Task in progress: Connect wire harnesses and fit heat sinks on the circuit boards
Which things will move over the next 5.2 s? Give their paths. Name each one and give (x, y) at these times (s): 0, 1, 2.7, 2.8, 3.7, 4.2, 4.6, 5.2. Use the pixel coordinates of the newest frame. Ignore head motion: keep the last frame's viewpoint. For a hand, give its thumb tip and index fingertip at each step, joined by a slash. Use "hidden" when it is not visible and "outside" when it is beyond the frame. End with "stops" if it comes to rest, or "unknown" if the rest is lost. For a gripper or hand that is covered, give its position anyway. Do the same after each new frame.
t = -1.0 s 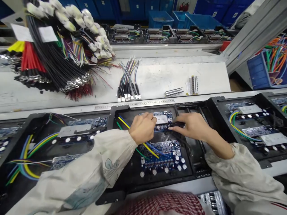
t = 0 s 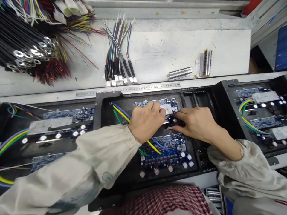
aluminium heat sink bar: (161, 110) (167, 110) stops
black tweezers: (177, 123) (181, 111) hidden (218, 127) (198, 118) (188, 127) hidden hidden
left hand: (156, 112)/(157, 117) (165, 110)/(163, 114) (165, 113)/(160, 115) (164, 113)/(160, 115) (166, 113)/(161, 114) (164, 113)/(160, 114) stops
right hand: (173, 127)/(180, 120) (175, 116)/(170, 109) unknown

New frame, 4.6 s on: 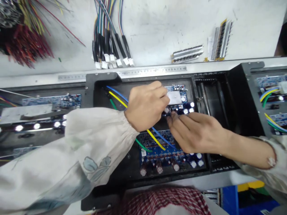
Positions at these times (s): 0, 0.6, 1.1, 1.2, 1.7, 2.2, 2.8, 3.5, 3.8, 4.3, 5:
aluminium heat sink bar: (170, 98) (169, 97) (170, 97) (170, 98) (170, 98) (170, 97) (169, 97) (169, 97) (169, 97) (166, 98) (161, 100)
right hand: (175, 126)/(173, 124) (170, 124)/(172, 128) (177, 126)/(171, 125) (185, 129)/(173, 123) (182, 126)/(174, 121) (179, 127)/(176, 125) (181, 129)/(175, 126) (171, 126)/(171, 124) (183, 129)/(173, 125) (212, 94)/(194, 90) (174, 103)/(172, 94)

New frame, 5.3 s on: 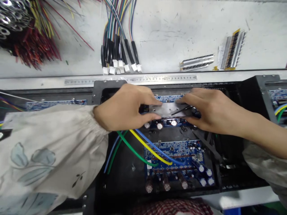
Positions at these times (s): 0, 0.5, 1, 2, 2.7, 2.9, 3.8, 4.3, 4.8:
aluminium heat sink bar: (168, 110) (165, 111) (165, 111) (171, 111) (175, 110) (175, 110) (179, 108) (173, 112) (170, 113)
black tweezers: (183, 110) (178, 112) (184, 115) hidden (191, 102) (189, 101) (191, 114) (201, 130) (210, 146)
left hand: (161, 115)/(162, 104) (157, 112)/(158, 108) (157, 114)/(154, 113) (159, 112)/(157, 111) (164, 122)/(169, 116) (167, 120)/(170, 116) (170, 120)/(168, 120) (162, 122)/(162, 116) (161, 122)/(157, 119)
right hand: (185, 115)/(180, 108) (179, 116)/(176, 109) (181, 115)/(175, 109) (193, 113)/(181, 97) (193, 103)/(187, 104) (192, 103)/(184, 105) (196, 115)/(183, 108) (208, 145)/(204, 146) (206, 146)/(201, 143)

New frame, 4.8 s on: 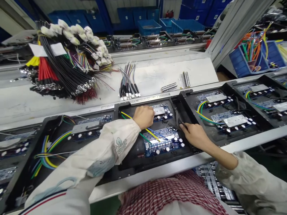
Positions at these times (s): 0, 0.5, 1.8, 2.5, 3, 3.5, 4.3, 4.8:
aluminium heat sink bar: (157, 111) (145, 113) (144, 114) (145, 113) (141, 115) (144, 114) (139, 115) (139, 115)
black tweezers: (184, 126) (177, 119) hidden hidden hidden hidden (177, 126) (177, 126)
left hand: (153, 115)/(151, 116) (138, 118)/(140, 120) (140, 117)/(142, 120) (141, 117)/(143, 120) (141, 118)/(142, 121) (140, 119)/(142, 121) (125, 144)/(131, 140) (144, 147)/(138, 139)
right hand: (180, 125)/(181, 128) (171, 123)/(174, 126) (162, 111)/(153, 116) unknown

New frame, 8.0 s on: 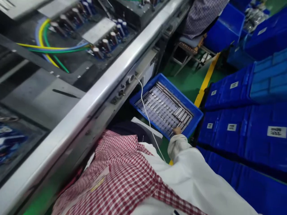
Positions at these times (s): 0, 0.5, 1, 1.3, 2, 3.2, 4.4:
aluminium heat sink bar: hidden hidden (172, 93) (10, 76) hidden outside outside
right hand: (170, 123)/(172, 122) (171, 128)/(172, 128) (168, 98)/(168, 91) (21, 102)/(21, 78) unknown

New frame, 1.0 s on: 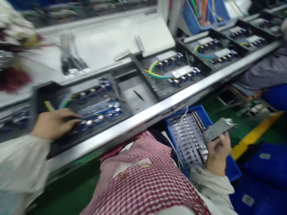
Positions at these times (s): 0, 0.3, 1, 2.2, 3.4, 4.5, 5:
aluminium heat sink bar: (219, 129) (168, 93) (79, 100) (98, 102) (98, 98) (111, 102) (111, 101)
left hand: (74, 117)/(76, 118) (76, 120)/(81, 119) (73, 121)/(78, 123) (85, 104)/(89, 111) (86, 106)/(96, 103) (89, 112)/(102, 106) (90, 112)/(102, 106)
right hand: (213, 131)/(214, 125) (161, 102)/(165, 93) (69, 88)/(80, 72) (101, 104)/(96, 100) (102, 100)/(98, 96) (127, 103)/(125, 100) (129, 100)/(125, 102)

